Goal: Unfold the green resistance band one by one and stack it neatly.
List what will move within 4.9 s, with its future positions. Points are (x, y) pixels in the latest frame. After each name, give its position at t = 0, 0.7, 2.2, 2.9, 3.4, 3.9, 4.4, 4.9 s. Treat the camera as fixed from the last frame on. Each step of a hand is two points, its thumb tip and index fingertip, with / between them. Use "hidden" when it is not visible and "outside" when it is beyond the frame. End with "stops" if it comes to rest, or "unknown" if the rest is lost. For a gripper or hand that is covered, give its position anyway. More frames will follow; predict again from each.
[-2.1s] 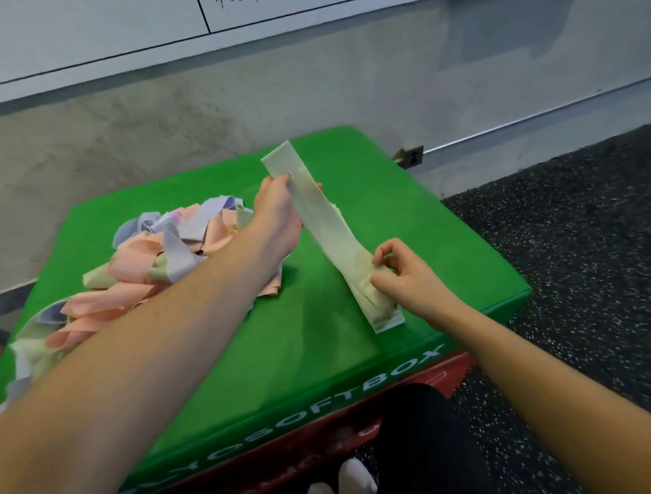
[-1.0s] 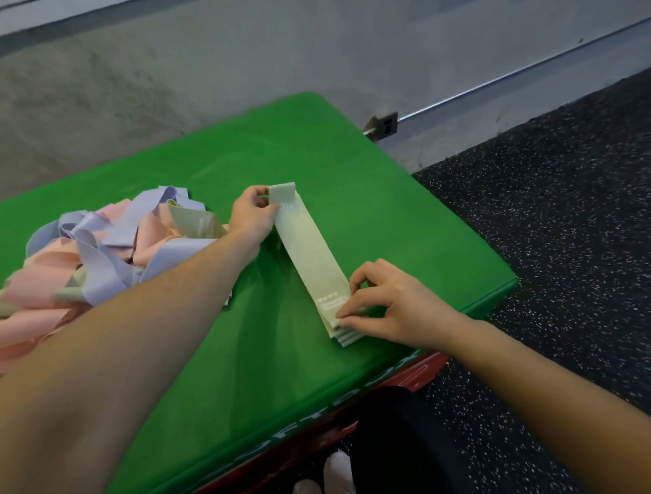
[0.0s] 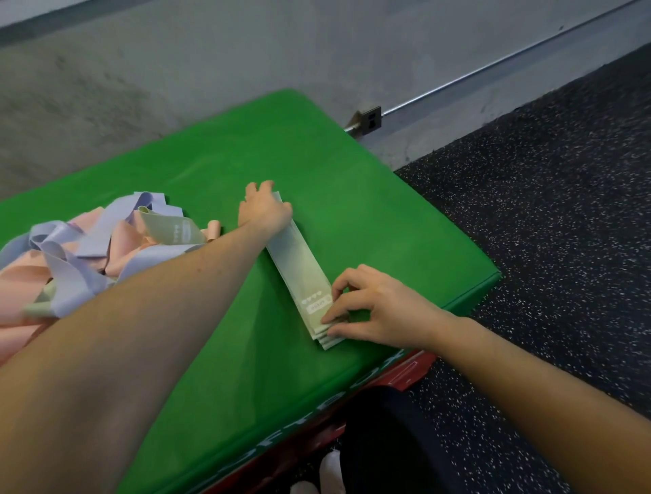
light green resistance band: (299, 265) (277, 259) stops
left hand: (283, 204)/(268, 182) (201, 270)/(209, 253) outside outside (79, 467)/(63, 396) (25, 422)/(27, 413) (68, 435)/(56, 420) (66, 424)/(46, 437)
right hand: (328, 331)/(322, 319) (252, 329)/(243, 322) outside (28, 406)/(13, 392) (7, 372)/(33, 363) (111, 384)/(67, 374) (137, 310)/(114, 317) (123, 322)/(82, 333)

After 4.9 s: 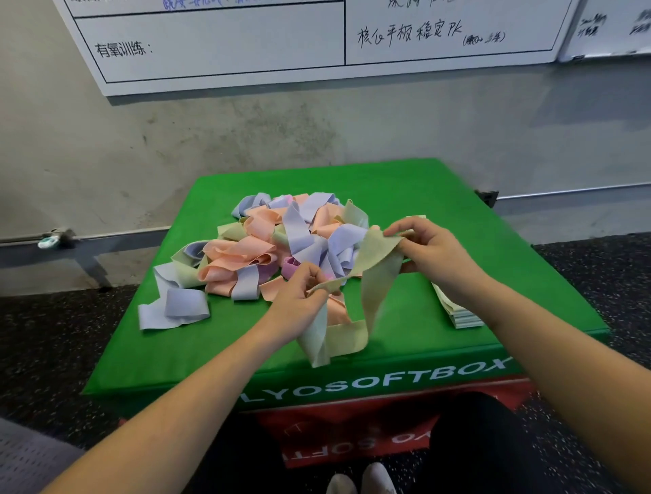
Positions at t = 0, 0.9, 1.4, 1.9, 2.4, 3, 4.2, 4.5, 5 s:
light green resistance band: (366, 277) (379, 273) (380, 259) (363, 268) (331, 257) (339, 273) (413, 236) (432, 256) (431, 269)
left hand: (327, 290)/(326, 289) (377, 291)/(360, 275) (382, 261)/(387, 254) (351, 243)/(345, 234) (333, 252)/(310, 231) (322, 260)/(306, 241) (398, 219)/(391, 200) (422, 230)/(414, 215) (417, 242)/(411, 224)
right hand: (392, 244)/(385, 238) (395, 232)/(392, 211) (396, 214)/(399, 198) (369, 298)/(381, 291) (384, 295)/(380, 290) (395, 283)/(385, 281) (469, 275)/(459, 257) (469, 298)/(461, 294) (466, 314)/(458, 309)

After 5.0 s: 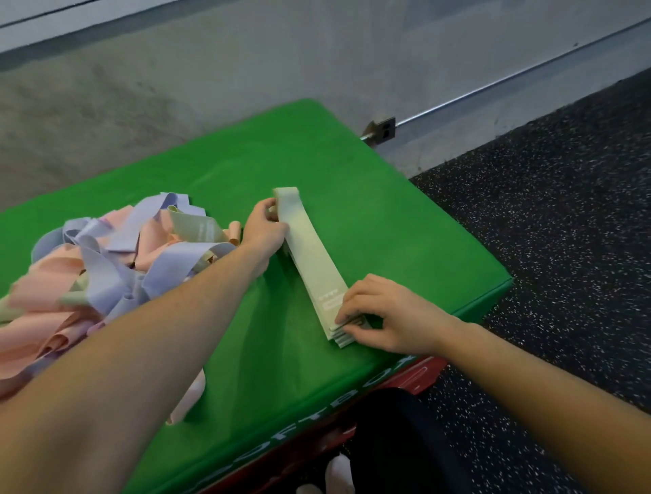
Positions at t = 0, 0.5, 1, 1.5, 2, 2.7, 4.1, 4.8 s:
light green resistance band: (310, 260) (315, 262) (312, 259) (290, 255) stops
light green resistance band: outside outside outside outside outside outside (10, 392) (56, 358)
left hand: (285, 229)/(276, 205) (310, 213)/(275, 191) (304, 208)/(270, 186) (203, 272)/(204, 252) (42, 423)/(41, 397) (4, 410)/outside (8, 427)/outside (32, 402)/outside
right hand: (344, 328)/(335, 322) (345, 330)/(333, 314) (340, 322)/(330, 299) (273, 328)/(262, 313) (123, 387)/(112, 374) outside (52, 386)/(29, 360) (55, 325)/(76, 319)

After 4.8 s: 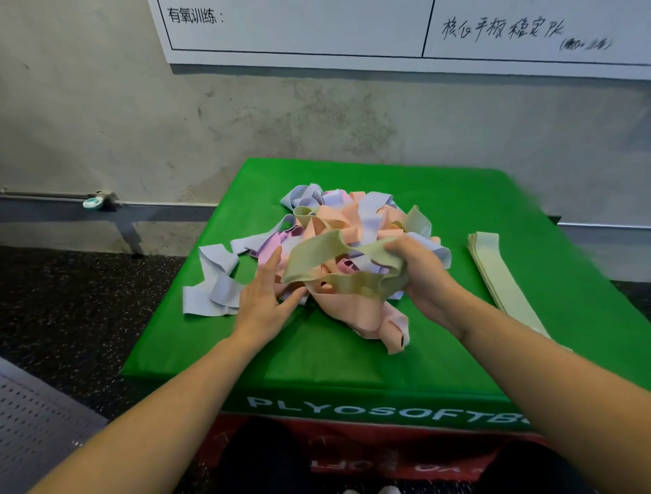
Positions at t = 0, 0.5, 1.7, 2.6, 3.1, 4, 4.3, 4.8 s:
light green resistance band: (346, 267) (395, 278) (517, 323) (509, 315) (514, 300) (486, 293) (474, 288) (473, 266)
left hand: (304, 287)/(282, 249) (347, 292)/(343, 265) (502, 280)/(515, 269) (503, 245)/(520, 248) (486, 235)/(521, 238) (491, 254)/(508, 238) (477, 241)/(485, 225) (460, 223)/(459, 205)
right hand: (383, 246)/(376, 250) (436, 255)/(419, 236) (517, 272)/(513, 245) (523, 252)/(527, 246) (528, 235)/(520, 223) (513, 230)/(528, 216) (508, 275)/(480, 292) (517, 313)/(516, 288)

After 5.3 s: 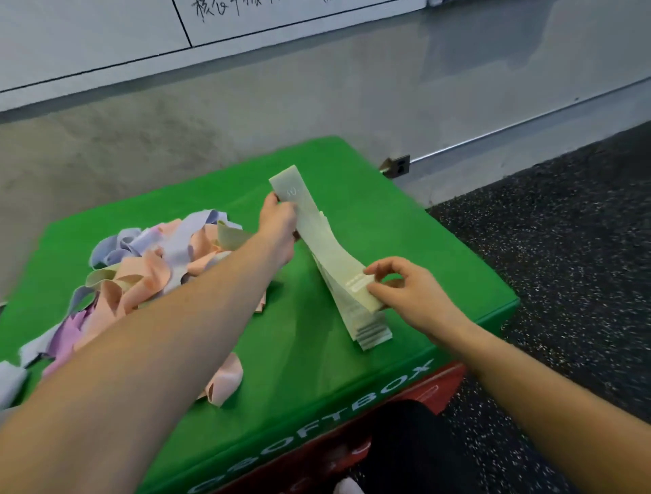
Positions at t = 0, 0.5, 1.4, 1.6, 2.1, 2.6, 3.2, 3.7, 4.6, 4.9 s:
light green resistance band: (324, 242) (336, 263) (334, 270) (327, 254) stops
light green resistance band: (102, 277) (102, 277) (102, 277) (102, 277) (102, 277) (102, 277) (102, 277) (113, 275) (130, 304) (158, 309)
left hand: (294, 212)/(295, 195) (312, 228)/(304, 215) (306, 229)/(291, 208) (301, 221)/(301, 208) (182, 323)/(191, 312) (89, 392)/(98, 379) (71, 360)/(83, 340) (94, 367)/(93, 334) (124, 378)/(126, 338) (117, 374)/(134, 366)
right hand: (368, 284)/(365, 274) (364, 308)/(356, 302) (364, 321)/(357, 310) (351, 307)/(344, 303) (256, 325)/(248, 324) (152, 353)/(133, 352) (72, 303)/(62, 294) (109, 286)/(131, 284) (126, 344)/(128, 319) (148, 325)/(142, 323)

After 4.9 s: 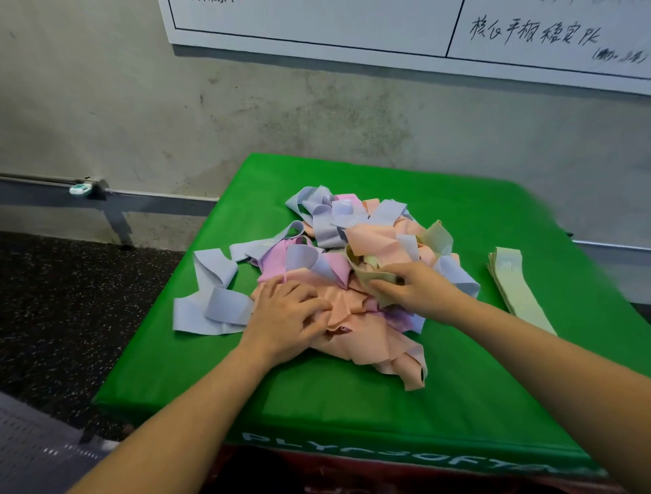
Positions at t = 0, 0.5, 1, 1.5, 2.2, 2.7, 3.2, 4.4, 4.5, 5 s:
light green resistance band: (370, 273) (396, 264) (389, 337) (418, 329) (512, 347) (515, 396) (511, 405) (514, 414) (515, 415) (524, 406)
left hand: (327, 311)/(328, 309) (366, 314)/(360, 289) (375, 337)/(393, 306) (404, 345)/(407, 289) (472, 352)/(459, 307) (533, 372)/(532, 365) (488, 378)/(511, 358) (504, 334)/(546, 327) (506, 327)/(531, 310) (521, 317)/(551, 324)
right hand: (372, 284)/(362, 279) (431, 275)/(448, 280) (402, 296)/(409, 297) (433, 318)/(440, 320) (546, 322)/(520, 313) (535, 359)/(521, 351) (539, 387)/(529, 391) (541, 354)/(549, 344) (550, 349)/(558, 346) (566, 336)/(591, 337)

